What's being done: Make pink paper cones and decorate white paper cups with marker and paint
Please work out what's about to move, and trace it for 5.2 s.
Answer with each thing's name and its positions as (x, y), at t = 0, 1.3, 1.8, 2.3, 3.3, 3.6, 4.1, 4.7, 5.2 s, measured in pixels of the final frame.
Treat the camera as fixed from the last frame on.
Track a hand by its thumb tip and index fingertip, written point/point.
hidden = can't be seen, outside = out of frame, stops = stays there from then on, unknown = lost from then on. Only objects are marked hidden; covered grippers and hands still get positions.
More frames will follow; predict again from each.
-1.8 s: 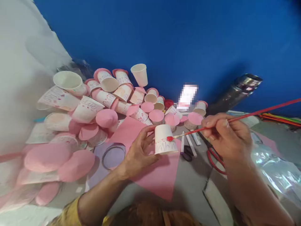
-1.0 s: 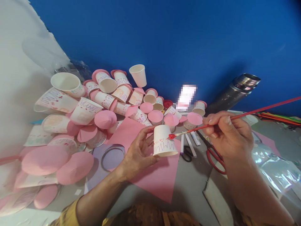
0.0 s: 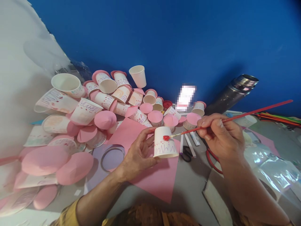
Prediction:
long red paintbrush: (226, 120) (192, 152) (227, 136) (222, 143) (227, 141) (226, 142) (228, 142) (229, 142) (233, 140)
left hand: (163, 160)/(158, 131) (163, 163)/(158, 129) (158, 154)/(154, 127) (161, 156)/(159, 130) (162, 158)/(159, 132) stops
right hand: (215, 119)/(204, 126) (171, 162)/(168, 130) (235, 134)/(216, 132) (211, 141)/(201, 142) (218, 138)/(207, 141) (212, 140)/(203, 141) (217, 139)/(207, 142) (216, 139)/(207, 142) (226, 137)/(216, 141)

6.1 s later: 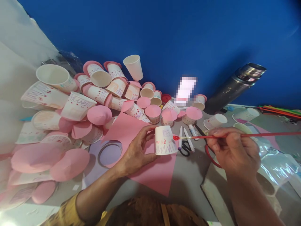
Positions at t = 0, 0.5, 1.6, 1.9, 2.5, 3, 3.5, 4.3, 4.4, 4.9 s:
long red paintbrush: (237, 136) (238, 136) (245, 136) (243, 136) (247, 137) (247, 136) (245, 137) (247, 139) (253, 137) (249, 148)
left hand: (162, 155)/(159, 128) (162, 157)/(160, 130) (161, 157)/(160, 130) (160, 157)/(160, 130) (161, 158)/(159, 130) (160, 159)/(159, 130) (161, 158)/(160, 131) (164, 163)/(162, 131) (163, 162)/(162, 130) (163, 157)/(161, 129)
right hand: (227, 133)/(215, 137) (226, 134)/(215, 137) (229, 133)/(218, 137) (225, 134)/(212, 138) (232, 134)/(218, 138) (232, 133)/(219, 138) (230, 135)/(216, 138) (233, 137)/(217, 139) (239, 134)/(223, 137) (221, 134)/(212, 132)

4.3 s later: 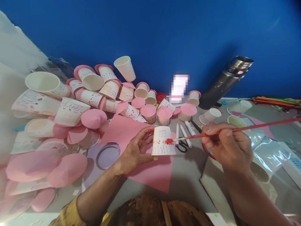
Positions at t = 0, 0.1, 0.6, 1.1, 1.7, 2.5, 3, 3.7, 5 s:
white paper cup with zigzag and red dots: (163, 141) (163, 140) (161, 139) (155, 135) (137, 120) (137, 122) (148, 129) (176, 120) (186, 126)
long red paintbrush: (232, 130) (236, 128) (235, 138) (201, 114) (178, 70) (159, 74) (145, 84) stops
pink paper sheet with round cutout: (150, 169) (150, 169) (150, 169) (150, 169) (150, 169) (150, 169) (150, 169) (150, 169) (148, 159)
left hand: (160, 160)/(157, 129) (159, 159)/(156, 129) (160, 155)/(155, 127) (151, 144)/(150, 126) (121, 118)/(140, 122) (127, 124)/(140, 126) (138, 127)/(151, 134) (148, 134)/(148, 134) (158, 192)/(163, 184)
right hand: (223, 129)/(209, 133) (228, 126)/(214, 131) (212, 127)/(204, 126) (203, 114)/(192, 98) (167, 78)/(165, 83) (158, 84)/(160, 88) (161, 142)/(164, 113) (183, 127)/(184, 115) (186, 124)/(189, 119)

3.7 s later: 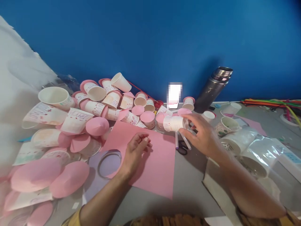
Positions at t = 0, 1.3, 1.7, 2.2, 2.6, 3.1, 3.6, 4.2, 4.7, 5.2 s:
white paper cup with zigzag and red dots: (174, 124) (185, 129) (182, 131) (186, 129) stops
pink paper sheet with round cutout: (148, 160) (149, 159) (149, 166) (150, 170) (151, 172) (152, 194) (160, 187) (166, 185) stops
white marker with purple end: (186, 141) (186, 141) (186, 141) (186, 141) (195, 135) (204, 131) (226, 127) (195, 148) stops
white marker with pink tip: hidden hidden hidden hidden hidden hidden hidden hidden (234, 123) (243, 116)
left hand: (149, 138)/(149, 138) (162, 198)/(167, 189) (162, 210)/(162, 207) (163, 178)/(167, 161) (165, 183)/(169, 164) (178, 209)/(182, 181) (172, 217)/(181, 184) (172, 195)/(176, 182) (174, 220)/(179, 186) (177, 222)/(181, 187)
right hand: (181, 128)/(180, 117) (184, 128)/(186, 122) (182, 129)/(182, 131) (206, 115)/(201, 114) (197, 140)/(197, 138) (205, 133)/(198, 127) (220, 126)/(211, 120) (215, 137)/(208, 133) (229, 127)/(231, 130) (242, 120)/(238, 116)

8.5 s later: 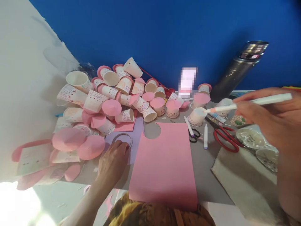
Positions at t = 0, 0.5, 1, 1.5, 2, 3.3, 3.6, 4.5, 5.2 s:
metal ring: (122, 143) (173, 134) (172, 143) (169, 143) (169, 140) (165, 134) (164, 135) stops
white marker with pink tip: (254, 109) (212, 116) (209, 120) (187, 119) (187, 119) (189, 133) (189, 133) (164, 116) (153, 128)
left hand: (124, 147)/(128, 151) (167, 146)/(170, 151) (167, 154)/(170, 154) (165, 150)/(166, 152) (166, 150)/(167, 155) (168, 160)/(172, 147) (169, 159)/(171, 146) (165, 158)/(169, 150) (164, 161)/(167, 155)

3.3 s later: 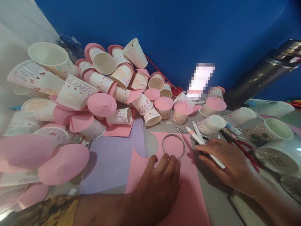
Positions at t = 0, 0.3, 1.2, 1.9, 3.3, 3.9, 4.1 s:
white marker with pink tip: (206, 148) (206, 149) (178, 124) (159, 138) (204, 180) (180, 192) (176, 195)
left hand: (174, 181)/(179, 163) (175, 178)/(178, 161) (171, 179)/(176, 166) (171, 182)/(173, 172) (169, 176)/(183, 162) (165, 164)/(183, 138) (162, 162)/(182, 137)
right hand: (202, 155)/(194, 150) (204, 154)/(194, 150) (172, 121)/(177, 127) (155, 137)/(163, 143) (194, 175)/(191, 177) (176, 183)/(172, 183) (172, 186)/(168, 182)

